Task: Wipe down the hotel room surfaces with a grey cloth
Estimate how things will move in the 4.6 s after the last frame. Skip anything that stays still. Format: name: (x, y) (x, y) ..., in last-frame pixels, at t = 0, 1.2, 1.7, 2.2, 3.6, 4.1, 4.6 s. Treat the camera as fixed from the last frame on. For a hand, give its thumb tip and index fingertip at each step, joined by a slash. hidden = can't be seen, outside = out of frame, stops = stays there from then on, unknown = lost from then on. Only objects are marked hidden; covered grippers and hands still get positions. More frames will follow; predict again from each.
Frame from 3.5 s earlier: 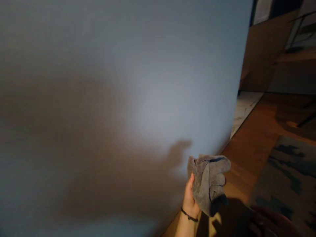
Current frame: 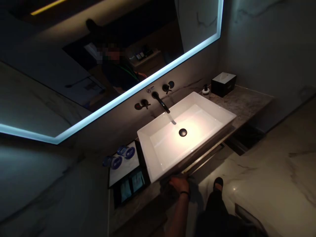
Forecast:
grey cloth: (170, 187) (166, 97) (182, 119) (196, 85) (243, 123) (186, 188) outside
left hand: (184, 169)/(182, 171) (165, 102)/(163, 99) (176, 124)/(176, 118) (193, 91)/(193, 87) (249, 129)/(249, 123) (184, 198)/(181, 185) outside

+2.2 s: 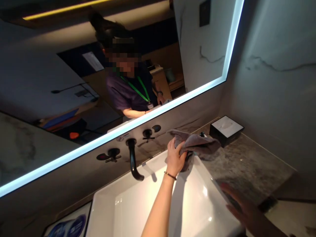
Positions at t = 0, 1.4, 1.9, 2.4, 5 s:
grey cloth: (192, 145) (258, 218) outside outside (60, 218)
left hand: (185, 156)/(186, 148) outside/(268, 221) outside unknown
right hand: (230, 206)/(223, 191) (309, 219)/(297, 216) unknown

